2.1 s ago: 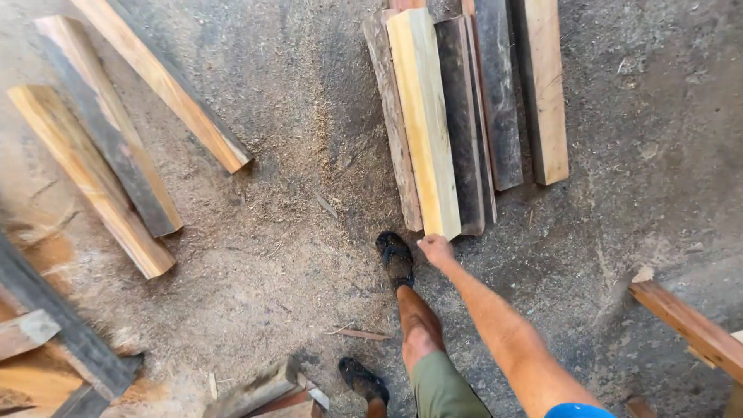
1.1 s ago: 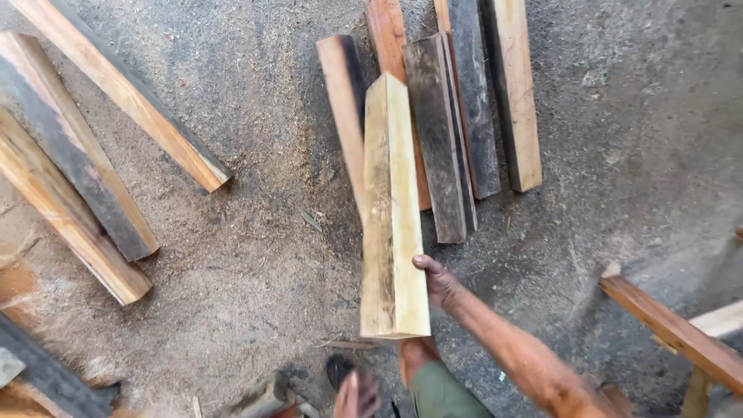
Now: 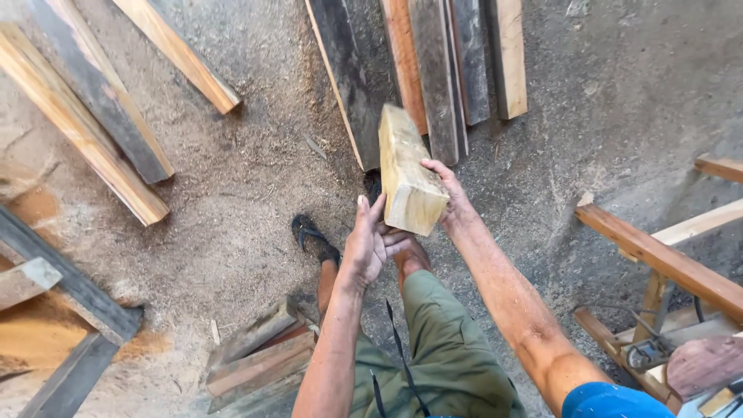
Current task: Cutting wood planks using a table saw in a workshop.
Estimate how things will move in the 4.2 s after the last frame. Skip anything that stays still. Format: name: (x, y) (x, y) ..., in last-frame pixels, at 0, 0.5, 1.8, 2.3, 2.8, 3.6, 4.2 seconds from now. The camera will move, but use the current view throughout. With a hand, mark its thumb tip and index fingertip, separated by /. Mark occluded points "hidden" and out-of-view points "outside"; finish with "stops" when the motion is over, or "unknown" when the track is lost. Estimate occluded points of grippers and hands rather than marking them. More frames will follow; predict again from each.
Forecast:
pale yellow squared wood beam: (407, 166) (418, 192) (295, 283) (380, 250) (356, 255) (319, 186) (250, 16)
left hand: (361, 199)/(386, 195) (364, 236)/(376, 232) (380, 315)/(358, 286) (369, 296)/(360, 281) (362, 311)/(361, 284) (301, 211)/(322, 199) (230, 94)/(248, 86)
right hand: (425, 162)/(406, 167) (449, 186)/(423, 188) (452, 321)/(421, 312) unknown

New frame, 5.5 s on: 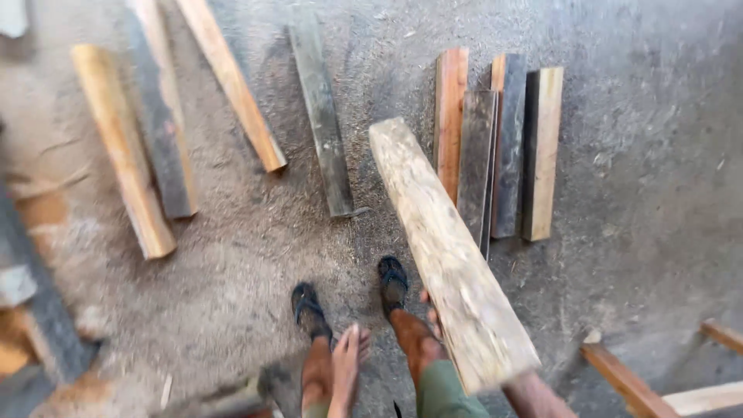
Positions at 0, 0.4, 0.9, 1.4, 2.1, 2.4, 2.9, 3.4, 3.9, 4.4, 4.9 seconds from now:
bark-covered wood plank: (447, 250) (388, 375) outside hidden hidden hidden hidden hidden outside outside outside
left hand: (355, 334)/(356, 326) (324, 367)/(355, 320) outside outside unknown
right hand: (472, 303)/(436, 301) outside (303, 394)/(296, 341) unknown

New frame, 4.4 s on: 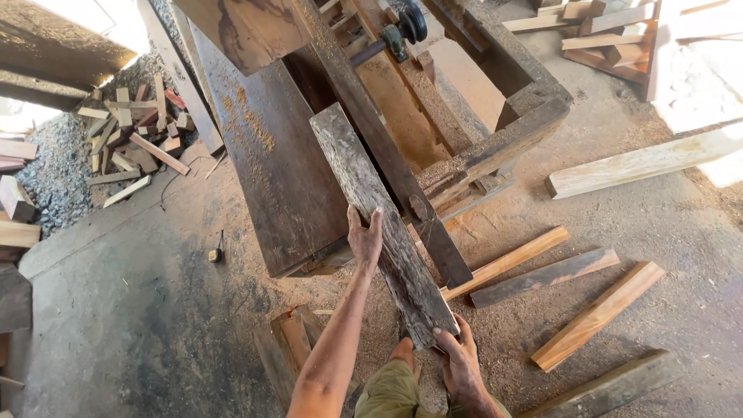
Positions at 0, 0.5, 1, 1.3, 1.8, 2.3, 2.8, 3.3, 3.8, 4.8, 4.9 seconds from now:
bark-covered wood plank: (381, 223) (378, 210) (375, 203) (373, 200) (372, 192) (369, 185) (366, 177) (364, 170) (359, 160) (350, 151) (348, 149)
left hand: (378, 208)/(349, 204) (376, 196)/(348, 193) (374, 189)/(346, 186) (371, 186)/(344, 184) (370, 179)/(343, 177) (368, 171)/(342, 170) (365, 163)/(339, 162) (361, 154)/(336, 154) (355, 144)/(332, 145) (381, 159)/(344, 167) (379, 157)/(343, 166)
right hand: (439, 329)/(447, 314) (442, 311)/(451, 297) (434, 304)/(444, 292) (429, 299)/(442, 289) (428, 289)/(439, 284) (427, 280)/(439, 275) (426, 269)/(424, 273) (421, 259)/(420, 264) (414, 247)/(411, 251) (411, 248)/(396, 220) (409, 246)/(395, 219)

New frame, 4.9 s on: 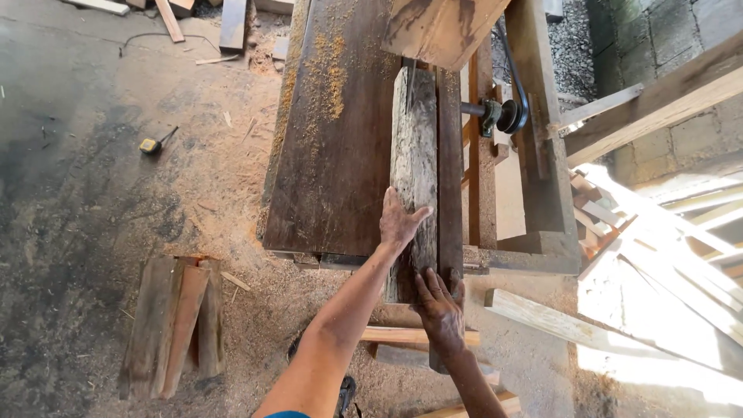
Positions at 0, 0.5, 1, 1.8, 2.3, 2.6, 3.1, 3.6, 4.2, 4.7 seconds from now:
bark-covered wood plank: (413, 183) (412, 175) (413, 164) (412, 150) (414, 139) (414, 135) (415, 129) (415, 123) (415, 115) (414, 108)
left hand: (433, 209)/(389, 188) (431, 200)/(388, 180) (431, 187)/(388, 169) (417, 220)/(390, 201) (410, 215)/(394, 205) (411, 207)/(395, 198) (412, 195)/(396, 187) (413, 185)/(397, 177) (414, 175)/(399, 168) (397, 171)/(387, 163)
right hand: (411, 305)/(417, 275) (410, 297)/(416, 266) (409, 282)/(416, 252) (421, 264)/(417, 237) (426, 258)/(419, 228) (424, 246)/(419, 219) (426, 235)/(420, 207) (426, 226)/(420, 197) (426, 213)/(421, 185) (425, 202)/(420, 174)

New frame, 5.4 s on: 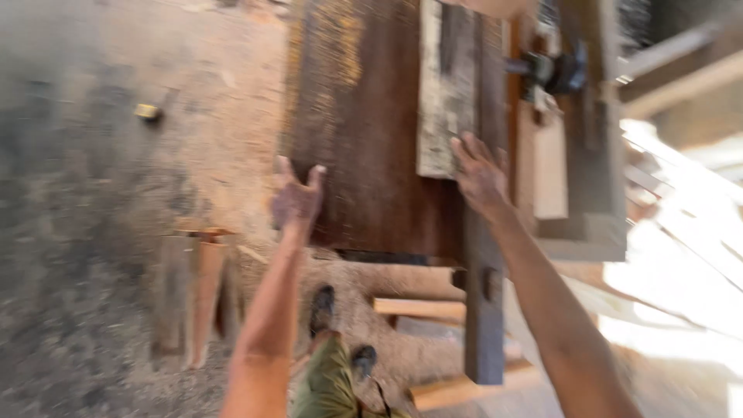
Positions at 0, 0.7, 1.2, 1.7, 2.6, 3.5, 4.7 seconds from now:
bark-covered wood plank: (448, 79) (450, 36) (449, 49) (446, 40) (448, 23) outside outside
left hand: (324, 170)/(279, 157) (321, 167)/(277, 156) (321, 177)/(281, 165) (320, 176)/(281, 165) (322, 177)/(281, 165) (320, 178)/(279, 165) (324, 187)/(281, 171)
right hand: (460, 173)/(459, 139) (457, 153)/(454, 120) (454, 157)/(454, 121) (455, 146)/(454, 109) (458, 125)/(458, 90) (454, 86)/(474, 45) (550, 156)/(550, 171)

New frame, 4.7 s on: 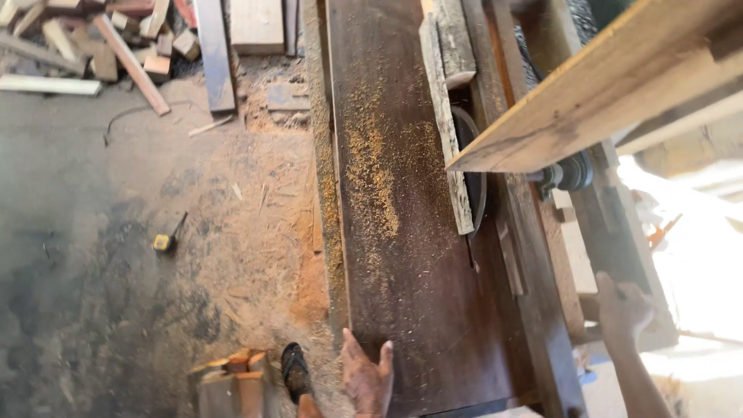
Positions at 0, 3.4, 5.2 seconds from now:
bark-covered wood plank: (454, 29) outside hidden
thin bark-edged offcut strip: (446, 125) outside hidden
left hand: (386, 345)/(339, 333) outside (265, 305)/(274, 306)
right hand: (596, 279)/(598, 290) outside unknown

